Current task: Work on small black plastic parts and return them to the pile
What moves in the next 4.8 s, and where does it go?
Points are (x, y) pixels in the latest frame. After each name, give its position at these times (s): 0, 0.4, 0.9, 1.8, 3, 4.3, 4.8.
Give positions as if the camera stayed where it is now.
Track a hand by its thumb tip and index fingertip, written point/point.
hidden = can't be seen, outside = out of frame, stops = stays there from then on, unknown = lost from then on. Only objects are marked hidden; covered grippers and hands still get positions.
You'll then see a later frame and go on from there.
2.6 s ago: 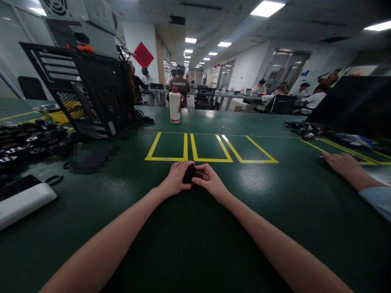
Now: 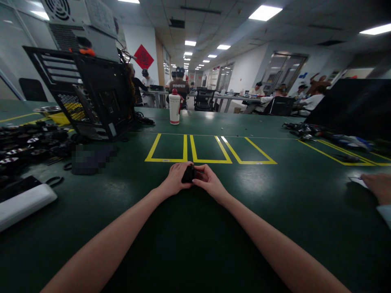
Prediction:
right hand: (195, 180)/(195, 169) (195, 179)/(194, 167) (195, 180)/(194, 167) (195, 180)/(195, 169) (197, 181)/(196, 169) (228, 244)/(224, 224) (251, 240)/(245, 224)

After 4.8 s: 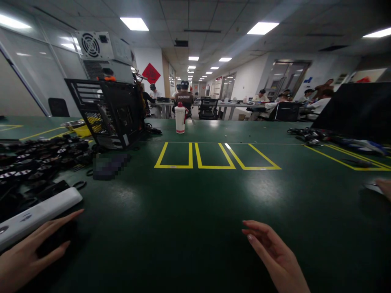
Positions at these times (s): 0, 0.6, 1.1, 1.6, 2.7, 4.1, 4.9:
small black plastic part: hidden (141, 201) (200, 173) (200, 175) stops
right hand: (251, 237)/(247, 224) (229, 223)/(223, 216) (203, 171)/(200, 168) (204, 178)/(202, 169) (203, 175)/(201, 169) stops

